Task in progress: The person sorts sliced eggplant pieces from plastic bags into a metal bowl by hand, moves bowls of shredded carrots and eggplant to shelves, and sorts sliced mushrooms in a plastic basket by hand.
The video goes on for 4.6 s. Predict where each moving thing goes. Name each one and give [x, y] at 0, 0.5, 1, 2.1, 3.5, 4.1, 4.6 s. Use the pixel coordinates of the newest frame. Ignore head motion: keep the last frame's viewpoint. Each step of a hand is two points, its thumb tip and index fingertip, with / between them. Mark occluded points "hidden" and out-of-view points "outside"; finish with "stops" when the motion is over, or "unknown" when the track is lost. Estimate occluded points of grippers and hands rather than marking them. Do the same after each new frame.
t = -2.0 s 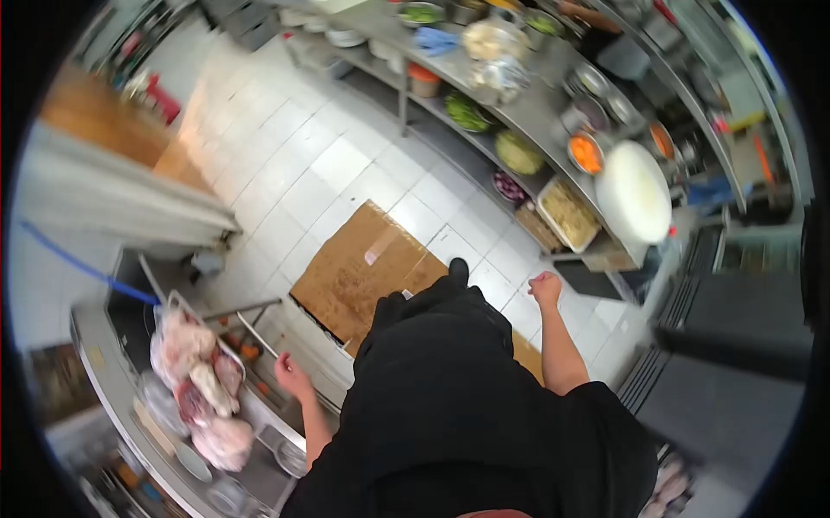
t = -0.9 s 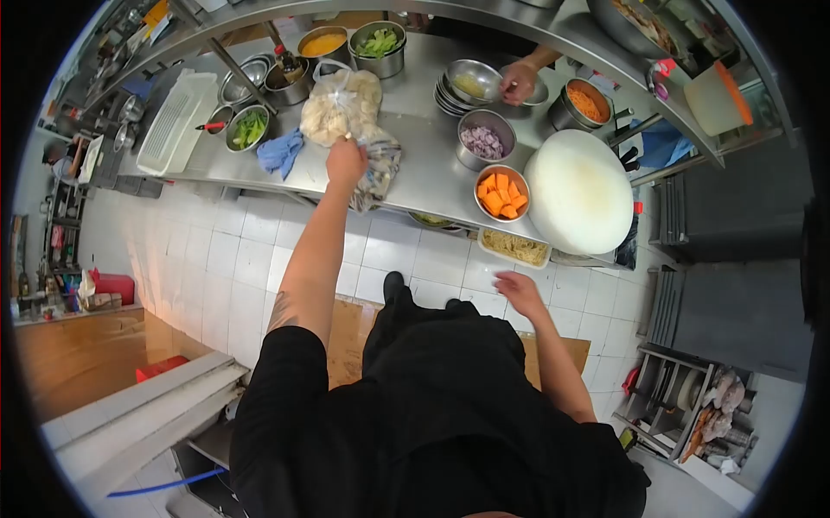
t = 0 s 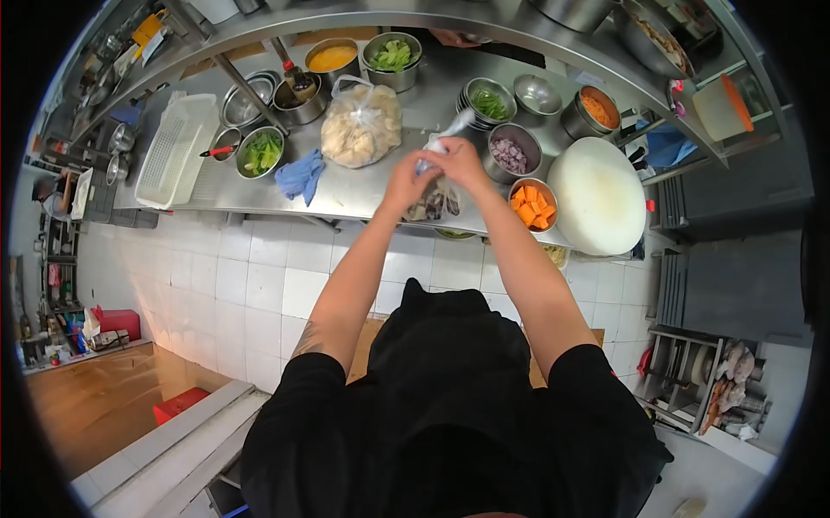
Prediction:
clear plastic bag of sliced eggplant: [433, 189] [423, 163] [437, 149] [432, 160] [436, 160] [424, 149] [432, 155]
left hand: [434, 172]/[424, 157] [373, 136]/[369, 131] [413, 124]/[417, 127] [378, 176]/[371, 174] [413, 179]/[437, 158] [406, 146]/[406, 116] [418, 183]/[426, 158]
right hand: [424, 157]/[441, 161] [480, 144]/[475, 148] [462, 123]/[454, 121] [486, 122]/[476, 114] [451, 136]/[450, 127] [444, 137]/[440, 123] [450, 169]/[449, 140]

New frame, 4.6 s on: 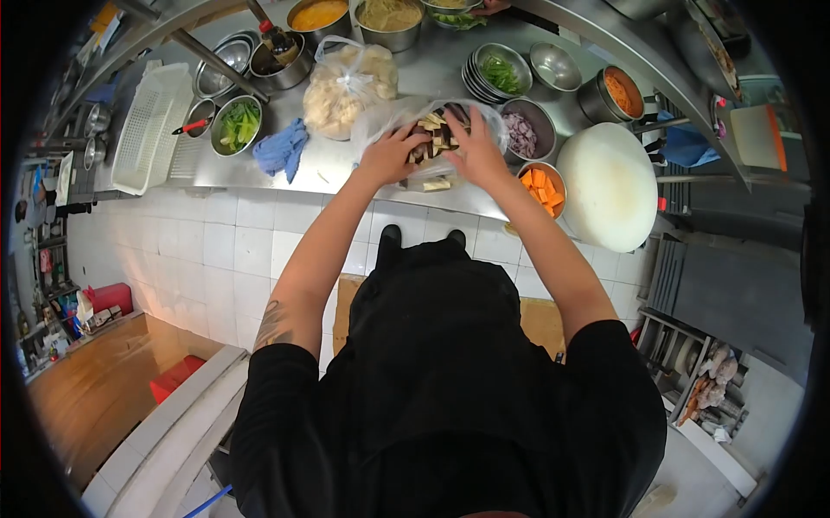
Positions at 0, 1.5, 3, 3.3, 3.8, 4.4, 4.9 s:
clear plastic bag of sliced eggplant: [432, 142] [434, 148] [437, 154] [431, 155] [451, 162] [605, 187] [679, 241]
left hand: [414, 161]/[424, 134] [434, 172]/[458, 151] [391, 150]/[370, 119] [387, 147]/[363, 123] [403, 120]/[410, 120] [603, 137]/[591, 121] [725, 301]/[735, 297]
right hand: [451, 149]/[453, 116] [464, 193]/[459, 185] [703, 206]/[707, 211] [488, 164]/[507, 159] [519, 166]/[511, 164] [648, 236]/[644, 226] [618, 395]/[615, 394]

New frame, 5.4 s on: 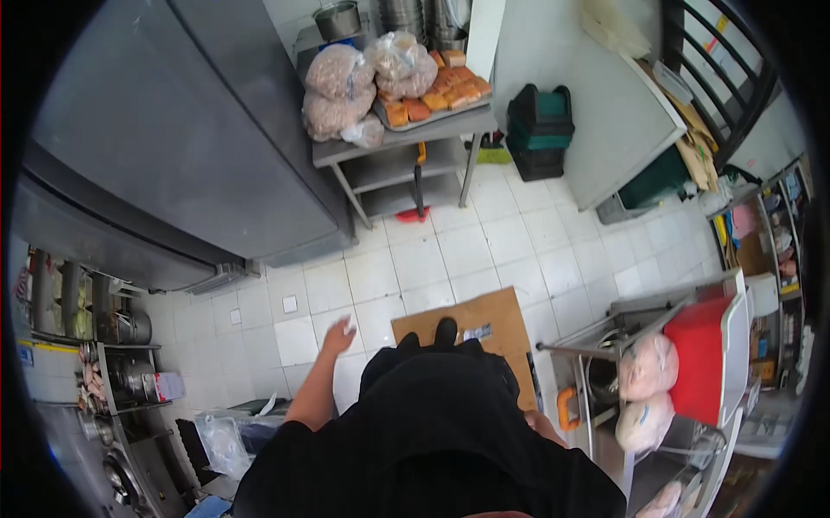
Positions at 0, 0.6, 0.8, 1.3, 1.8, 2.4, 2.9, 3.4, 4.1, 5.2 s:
deep steel pot: [338, 25] [338, 25] [338, 25] [335, 28] [313, 31] [386, 25] [330, 313] [199, 448] outside [186, 515]
deep steel pot: [336, 12] [336, 12] [336, 12] outside outside [331, 13] [324, 30] [324, 30] [324, 30] hidden
left hand: [356, 332]/[349, 319] [349, 75]/[350, 65] [341, 13]/[341, 1] outside outside [336, 18]/[330, 12] [375, 347]/[366, 351] [535, 434]/[536, 434] outside outside
right hand: [515, 415]/[515, 411] [502, 178]/[501, 175] [458, 123]/[455, 121] [367, 7]/outside [344, 16]/[340, 1] [428, 9]/[422, 6] [299, 239]/[300, 247] [191, 442]/[189, 452] outside outside

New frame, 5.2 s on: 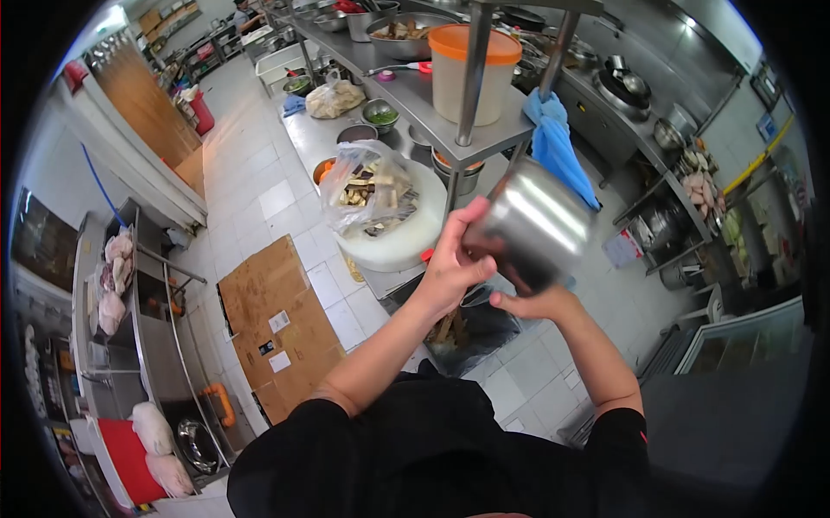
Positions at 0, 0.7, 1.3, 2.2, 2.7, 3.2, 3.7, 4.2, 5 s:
clear plastic bag of sliced eggplant: [367, 189] [367, 189] [367, 189] [367, 189] [367, 189] [367, 189] [380, 199] [329, 129] [342, 182]
deep steel pot: [532, 225] [563, 203] [512, 208] [402, 160] [288, 173] [414, 284] [399, 244] [398, 206] [405, 151]
long blue towel: [558, 142] [558, 142] [558, 142] [533, 181] [471, 185] stops
left hand: [480, 253]/[481, 202] [514, 266]/[486, 163] [449, 250]/[452, 177] [341, 214]/[379, 170] [254, 199]/[290, 181] [328, 234]/[335, 186] [374, 186]/[387, 157] [333, 101]/[343, 104] [343, 166]/[356, 168]
right hand: [492, 303]/[489, 242] [500, 265]/[508, 213] [456, 299]/[455, 227] [478, 218]/[484, 192] [421, 319]/[436, 306] [418, 307]/[438, 292] [405, 265]/[422, 256] [389, 227]/[406, 226] [344, 174]/[377, 177]

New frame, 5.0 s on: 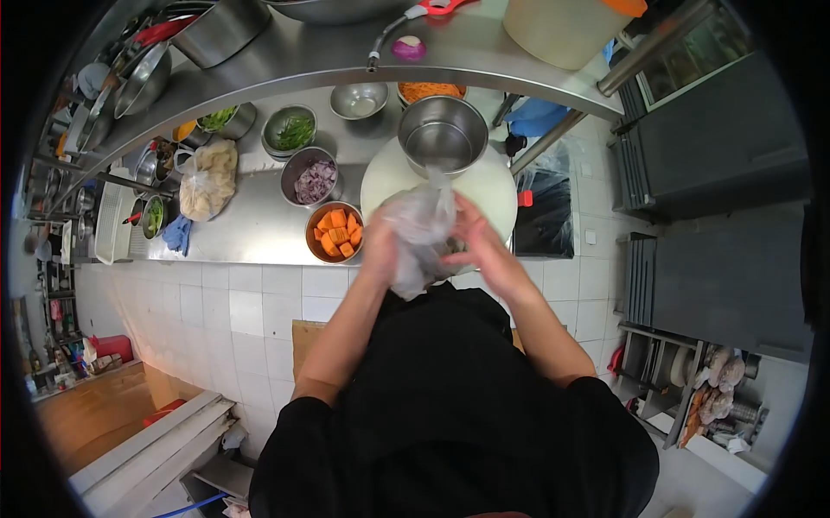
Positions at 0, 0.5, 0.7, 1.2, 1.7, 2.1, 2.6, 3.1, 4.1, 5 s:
clear plastic bag of sliced eggplant: [423, 233] [439, 224] stops
left hand: [402, 218]/[413, 203] [398, 212]/[393, 201] [361, 188]/[374, 183] [378, 201]/[382, 192] [435, 221]/[416, 186] [403, 197]/[412, 179] [390, 182]/[400, 171] [372, 177]/[396, 167] [423, 112]/[416, 91] [427, 217]/[434, 212]
right hand: [455, 225]/[462, 188] [515, 202]/[507, 192] [535, 198]/[526, 188] [472, 226]/[465, 209] [446, 220]/[446, 180] [459, 191]/[447, 181] [432, 228]/[427, 197] [451, 201]/[451, 184] [436, 127]/[431, 115] [469, 182]/[467, 175]

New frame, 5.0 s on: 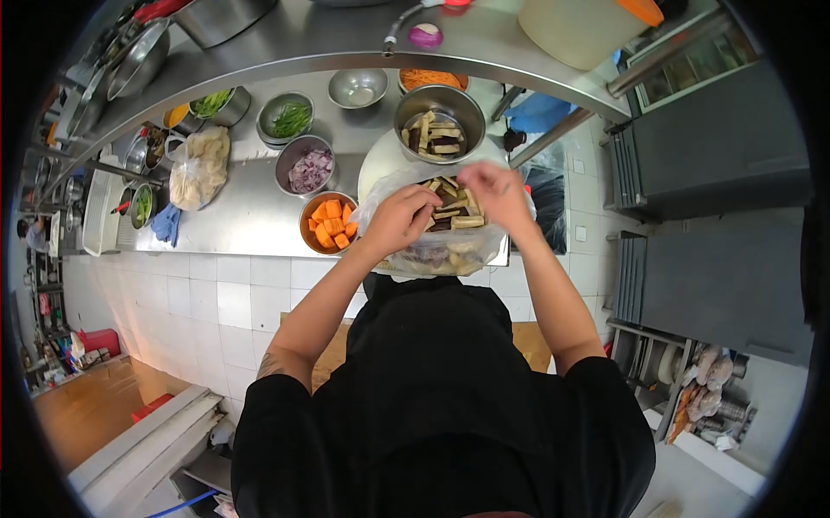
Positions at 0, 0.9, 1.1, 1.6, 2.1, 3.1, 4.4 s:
steel bowl of shredded carrots: [432, 79] [432, 79] [435, 61] [218, 156] [221, 212] [185, 198] [236, 208]
steel pot of dark mushrooms: hidden [431, 93] [430, 81] [276, 174] [266, 224] [265, 216] [265, 216]
left hand: [428, 209]/[435, 204] [286, 298]/[288, 292] [290, 248]/[294, 241] [218, 201]/[196, 182] [233, 242]/[206, 229] [203, 243]/[166, 218] [399, 185]/[417, 170]
right hand: [472, 175]/[469, 168] [474, 81]/[476, 86] [479, 61]/[476, 64] [267, 121]/[271, 118] [243, 191]/[250, 190] [212, 166]/[218, 166] [445, 195]/[441, 173]

